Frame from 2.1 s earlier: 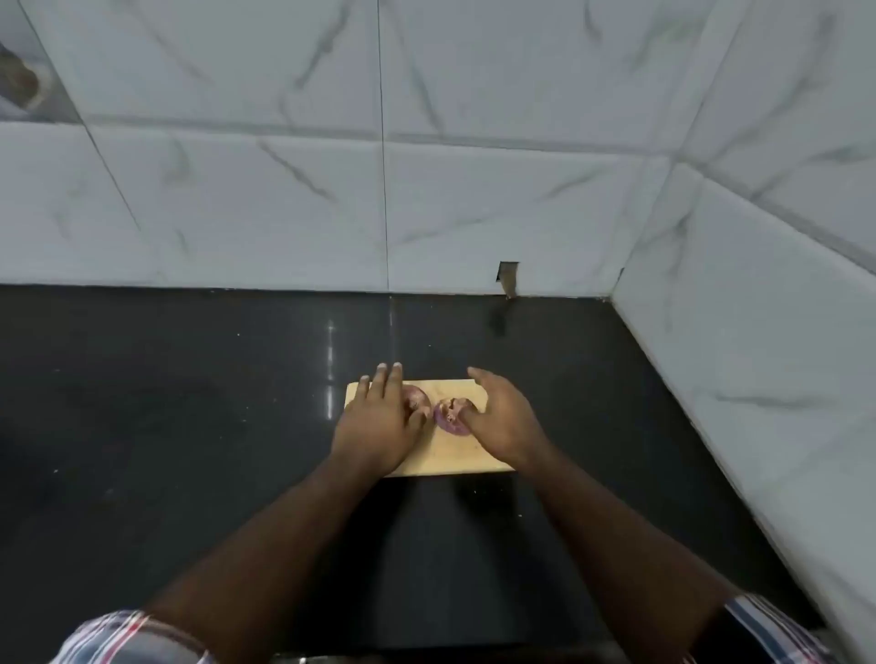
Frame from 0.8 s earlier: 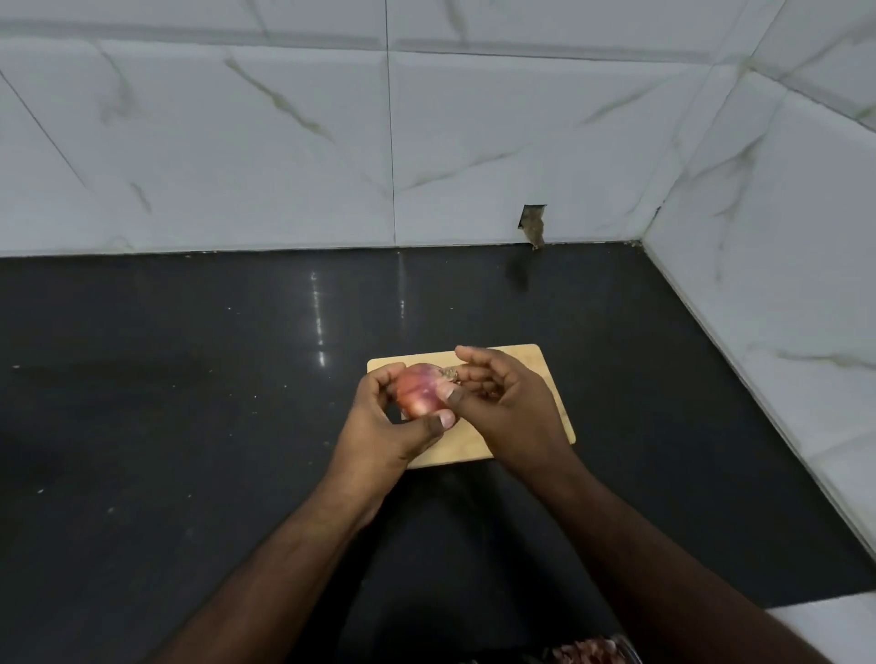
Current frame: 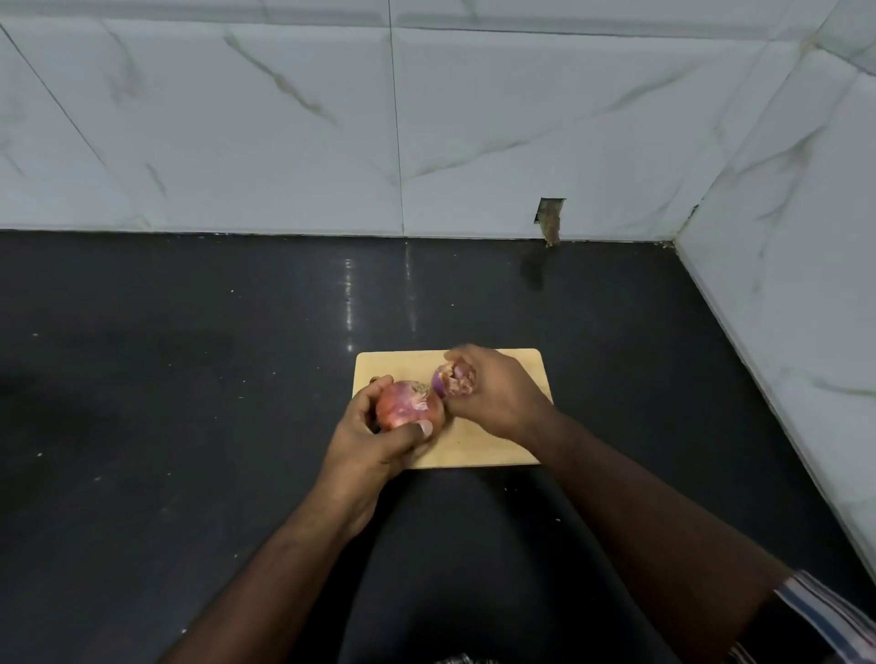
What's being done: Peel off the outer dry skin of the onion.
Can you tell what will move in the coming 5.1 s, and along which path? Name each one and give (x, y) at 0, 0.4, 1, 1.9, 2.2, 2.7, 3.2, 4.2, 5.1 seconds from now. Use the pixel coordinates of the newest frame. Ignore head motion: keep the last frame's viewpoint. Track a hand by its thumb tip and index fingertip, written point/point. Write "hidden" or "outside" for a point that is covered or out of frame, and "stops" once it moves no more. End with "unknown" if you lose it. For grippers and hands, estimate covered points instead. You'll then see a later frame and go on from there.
large red onion: (409, 408) (394, 420) (440, 412) (458, 405) (458, 406) (462, 407) (469, 408) (470, 417) (470, 415)
small purple onion with ragged top: (454, 379) (401, 371) stops
left hand: (437, 430)/(400, 379) (418, 437)/(389, 385) (460, 449)/(431, 375) (467, 433)/(446, 373) (465, 433)/(449, 374) (467, 422)/(450, 376) (477, 423)/(458, 377) (470, 420)/(461, 382) (468, 419)/(463, 384)
right hand: (446, 406)/(447, 361) (396, 391)/(386, 344) (461, 408)/(467, 404) (511, 403)/(510, 410) (524, 396)/(522, 403) (501, 399)/(496, 379) (489, 400)/(492, 402) (480, 407)/(470, 390) (499, 390)/(497, 395)

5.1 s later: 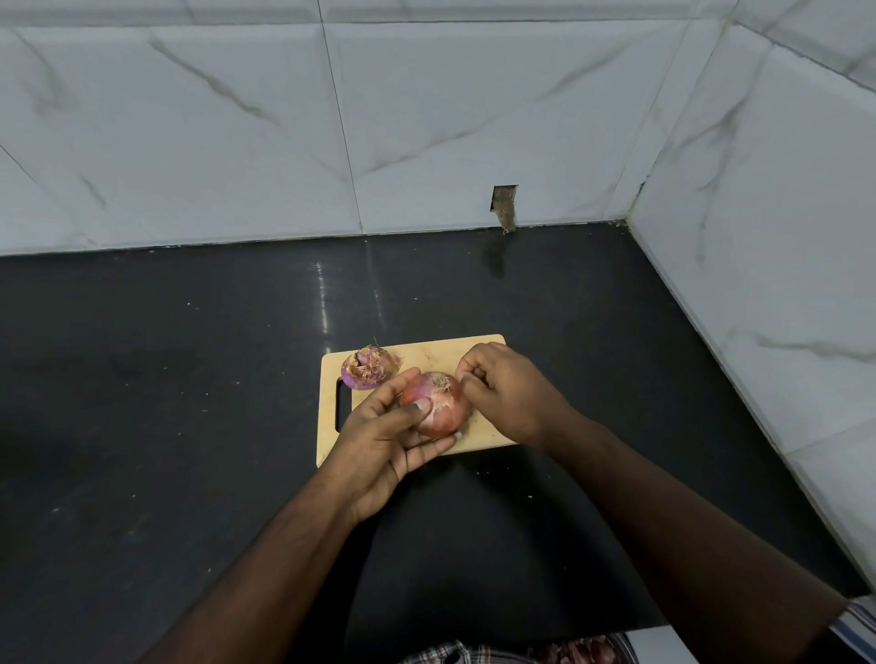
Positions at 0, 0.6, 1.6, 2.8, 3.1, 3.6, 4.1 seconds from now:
left hand: (432, 409)/(428, 375) (432, 407)/(427, 374) (430, 414)/(430, 372) (437, 424)/(442, 373) (442, 424)/(438, 373) (434, 426)/(427, 374) (441, 426)/(435, 374)
right hand: (462, 377)/(460, 382) (459, 382)/(444, 351) (479, 381)/(464, 370) (472, 369)/(450, 366) (444, 387)/(431, 364) (479, 374)/(472, 362) (444, 377)/(442, 384)

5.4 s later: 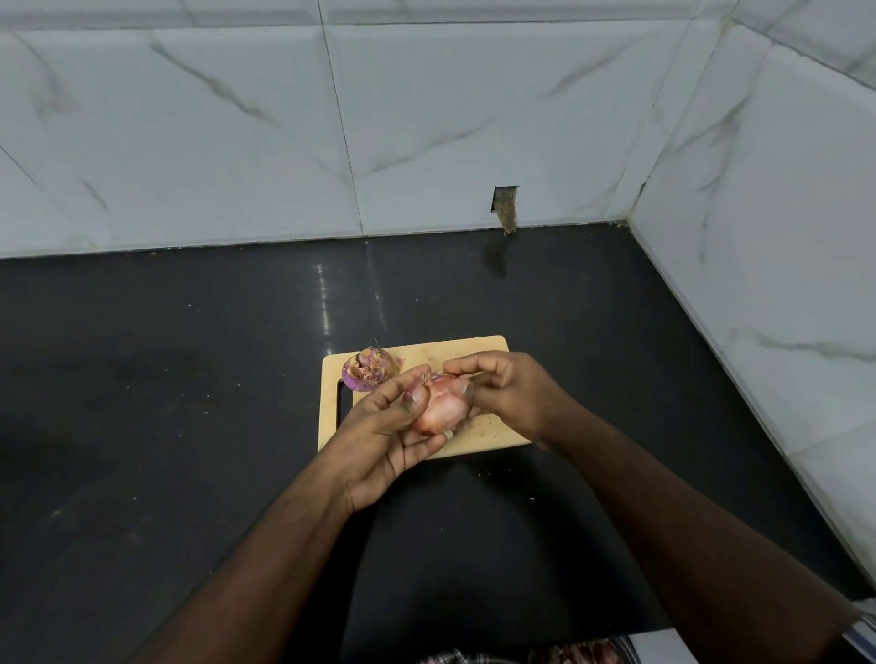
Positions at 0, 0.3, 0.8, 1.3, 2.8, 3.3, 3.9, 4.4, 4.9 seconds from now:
large red onion: (438, 404) (435, 394) (433, 395) (442, 406) (429, 393) (431, 396) (445, 399) (444, 399) (426, 390)
left hand: (428, 395)/(438, 372) (434, 403)/(433, 370) (433, 381)/(440, 374) (429, 383)/(443, 381) (420, 368)/(435, 377) (439, 387)/(439, 380) (437, 405)/(439, 373) (436, 397)/(441, 376) (425, 383)/(434, 381)
right hand: (451, 394)/(445, 367) (441, 416)/(442, 361) (441, 404)/(438, 374) (437, 433)/(441, 387) (457, 401)/(450, 392) (439, 435)/(430, 362) (453, 437)/(458, 390) (452, 429)/(445, 382) (452, 411)/(456, 385)

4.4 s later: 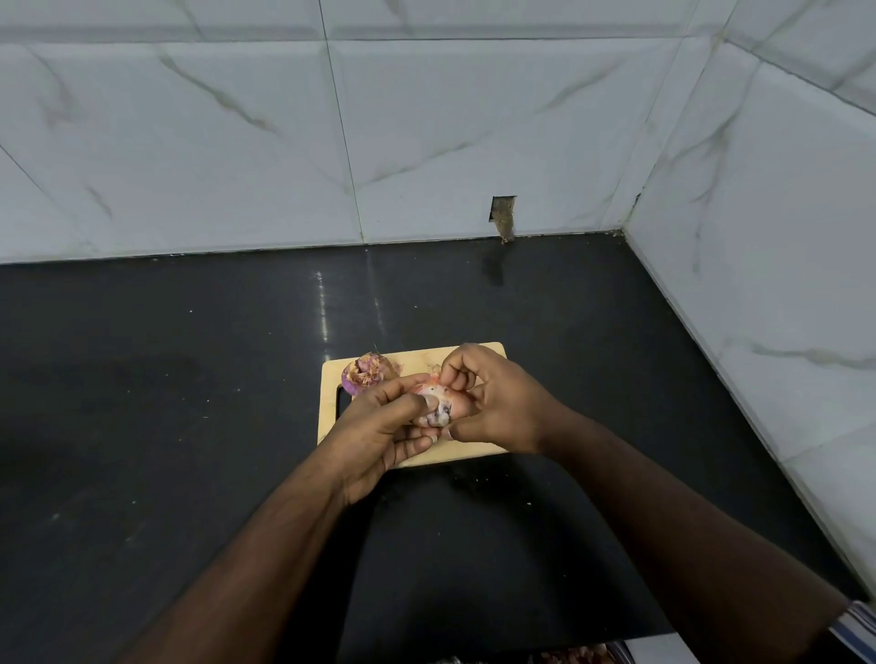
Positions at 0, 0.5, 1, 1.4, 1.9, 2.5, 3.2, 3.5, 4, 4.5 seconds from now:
large red onion: (442, 404) (424, 395) (425, 400) (438, 397) (439, 405) (439, 401) (439, 402) (429, 398) (427, 397) (430, 405)
curled piece of dry onion skin: hidden hidden (465, 429) (460, 457) stops
left hand: (434, 403)/(439, 381) (423, 389)/(433, 387) (407, 401)/(428, 386) (445, 400)/(439, 380) (440, 402)/(449, 398) (434, 397)/(442, 393) (435, 398)/(441, 397) (423, 388)/(437, 393) (437, 397)/(435, 385) (447, 418)/(438, 375)
right hand: (450, 434)/(443, 387) (450, 416)/(454, 391) (465, 400)/(455, 360) (440, 435)/(439, 377) (441, 442)/(463, 394) (444, 436)/(452, 388) (449, 433)/(460, 391) (453, 415)/(454, 382) (481, 393)/(475, 390) (483, 379)/(460, 338)

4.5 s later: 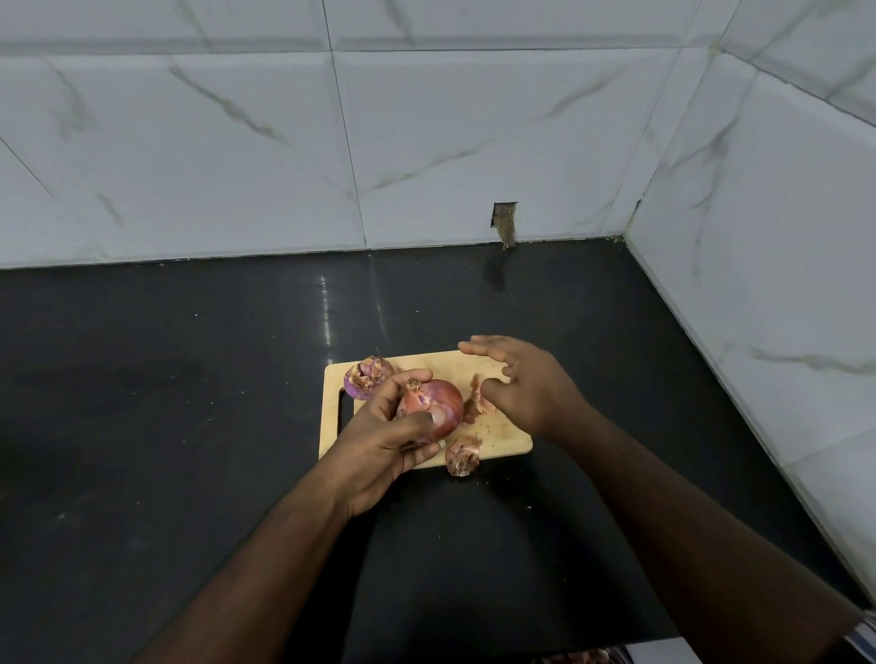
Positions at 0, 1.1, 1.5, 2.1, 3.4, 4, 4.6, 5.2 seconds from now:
left hand: (448, 420)/(439, 378) (450, 423)/(439, 375) (433, 420)/(428, 384) (438, 421)/(437, 387) (419, 400)/(422, 365) (426, 400)/(416, 365) (421, 397)/(416, 368) (417, 401)/(420, 368)
right hand: (484, 383)/(461, 342) (444, 432)/(430, 377) (461, 385)/(451, 377) (443, 437)/(420, 371) (473, 376)/(459, 360) (449, 382)/(448, 386) (471, 367)/(472, 374) (482, 381)/(474, 371)

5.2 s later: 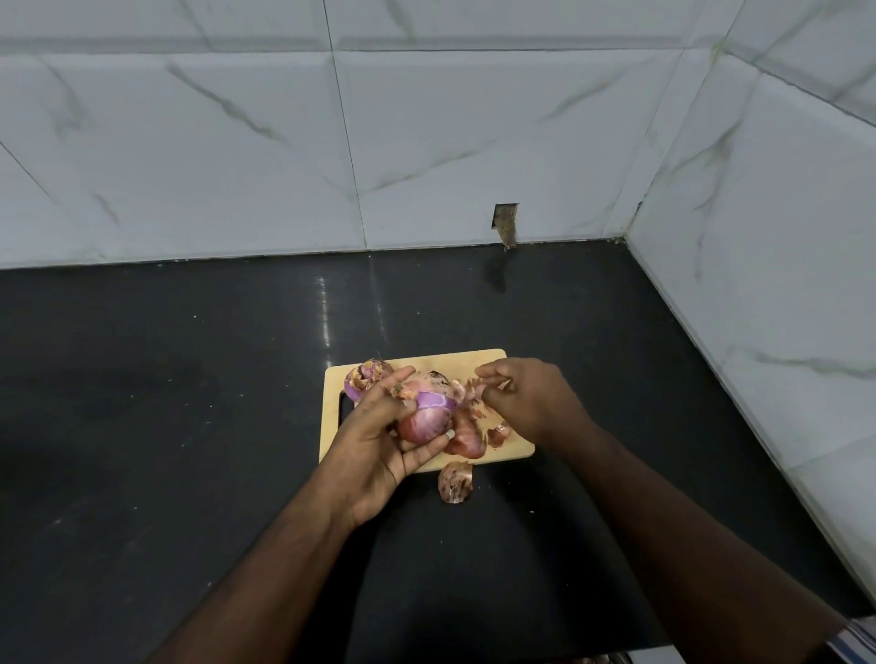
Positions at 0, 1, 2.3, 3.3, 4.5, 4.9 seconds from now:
left hand: (419, 405)/(422, 371) (435, 413)/(432, 374) (439, 408)/(434, 371) (439, 411)/(434, 370) (440, 427)/(419, 383) (448, 428)/(419, 385)
right hand: (484, 384)/(476, 374) (443, 400)/(442, 394) (449, 395)/(446, 391) (463, 375)/(460, 383) (464, 400)/(450, 389) (432, 407)/(428, 380)

